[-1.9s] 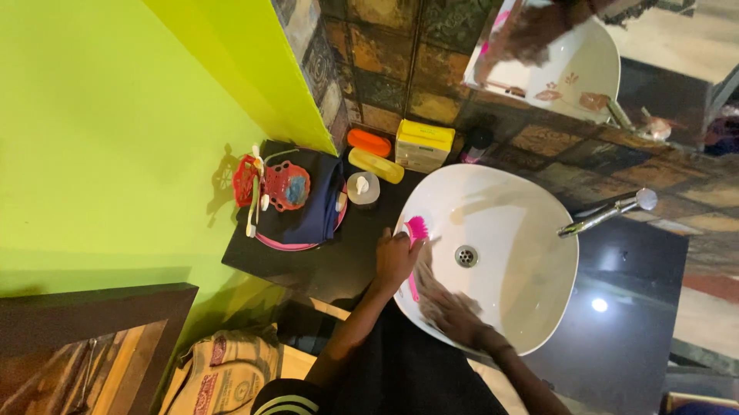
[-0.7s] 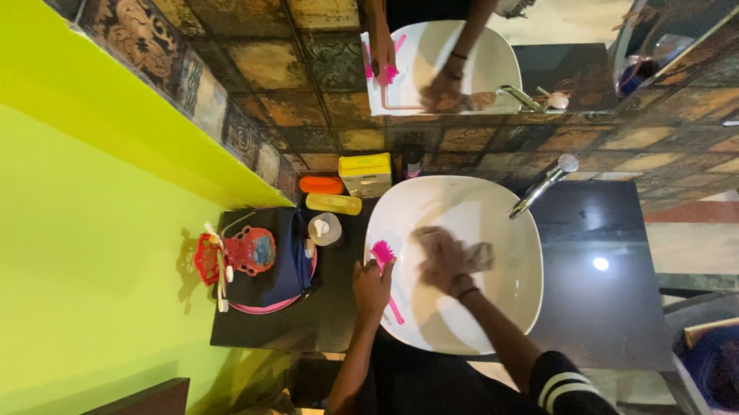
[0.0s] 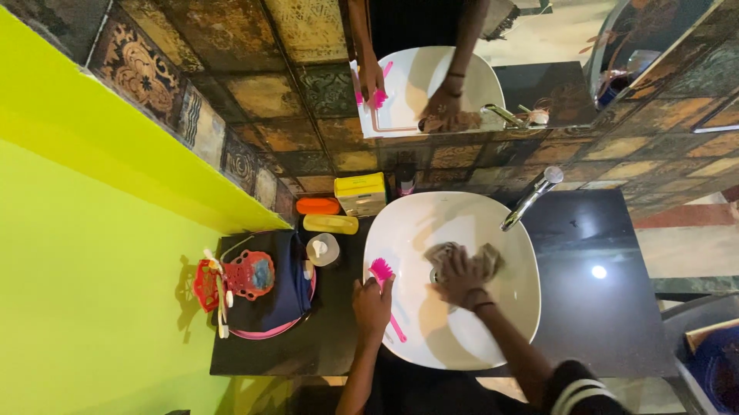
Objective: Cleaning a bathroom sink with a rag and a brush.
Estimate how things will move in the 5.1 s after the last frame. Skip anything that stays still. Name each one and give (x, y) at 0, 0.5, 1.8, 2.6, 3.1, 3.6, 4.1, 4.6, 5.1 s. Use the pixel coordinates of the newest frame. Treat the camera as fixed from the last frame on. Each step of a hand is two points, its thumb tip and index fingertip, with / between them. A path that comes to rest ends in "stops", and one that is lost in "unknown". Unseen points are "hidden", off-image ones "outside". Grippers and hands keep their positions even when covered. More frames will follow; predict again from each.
grey-brown rag: (464, 261) (479, 312) (419, 312) (414, 316) (456, 245) (472, 306) (427, 304) (502, 242) (385, 270)
left hand: (391, 277)/(379, 291) (391, 278)/(381, 289) (394, 279)/(383, 290) (386, 273)/(383, 276) (384, 276)/(378, 279) (386, 276)/(381, 281) (398, 277)/(392, 267) (395, 278)/(393, 282) (372, 281)/(380, 294)
right hand: (433, 288)/(442, 259) (444, 326)/(447, 306) (398, 331)/(389, 305) (420, 278)/(415, 254) (434, 270)/(436, 244) (454, 318)/(438, 297) (413, 322)/(407, 296) (493, 270)/(492, 244) (379, 304)/(376, 273)

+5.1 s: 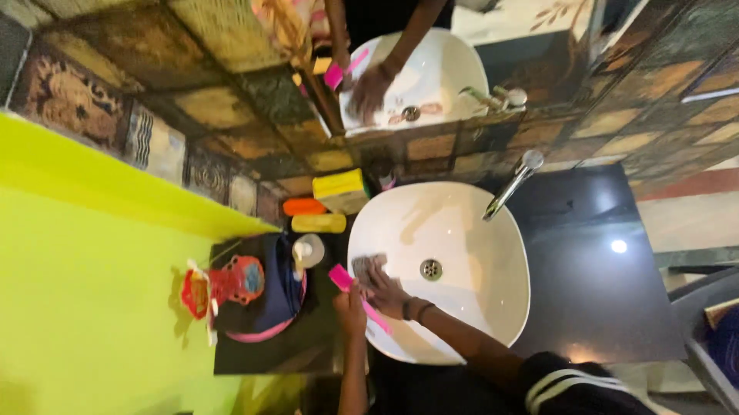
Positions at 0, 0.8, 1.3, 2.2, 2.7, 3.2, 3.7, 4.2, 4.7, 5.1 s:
grey-brown rag: (369, 271) (467, 246) (384, 348) (398, 332) (487, 262) (393, 341) (421, 232) (387, 320) (450, 252) (396, 340)
left hand: (358, 283)/(366, 295) (359, 279)/(366, 294) (358, 277)/(366, 293) (360, 278)/(368, 291) (362, 277)/(368, 289) (362, 275)/(368, 288) (360, 278)/(365, 285) stops
right hand: (365, 306)/(361, 275) (481, 252)/(475, 239) (400, 353)/(387, 342) (401, 353)/(388, 342) (511, 254)/(510, 242) (415, 355)/(395, 336) (484, 242)/(473, 234) (392, 343)/(389, 332) (464, 245)/(473, 230) (409, 350)/(390, 340)

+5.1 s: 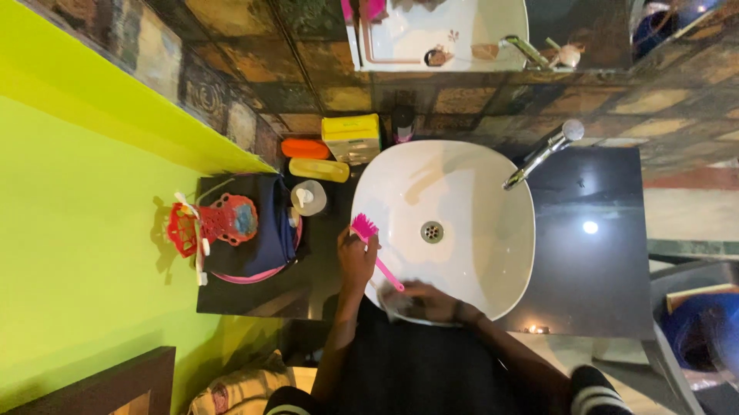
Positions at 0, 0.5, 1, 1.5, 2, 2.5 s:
grey-brown rag: (401, 301) (453, 211) (402, 272) (479, 224) (407, 307) (461, 175)
right hand: (413, 312)/(394, 300) (469, 219)/(481, 199) (418, 295)/(414, 288) (488, 227)/(502, 200) (426, 301)/(410, 290) (438, 210)/(462, 183)

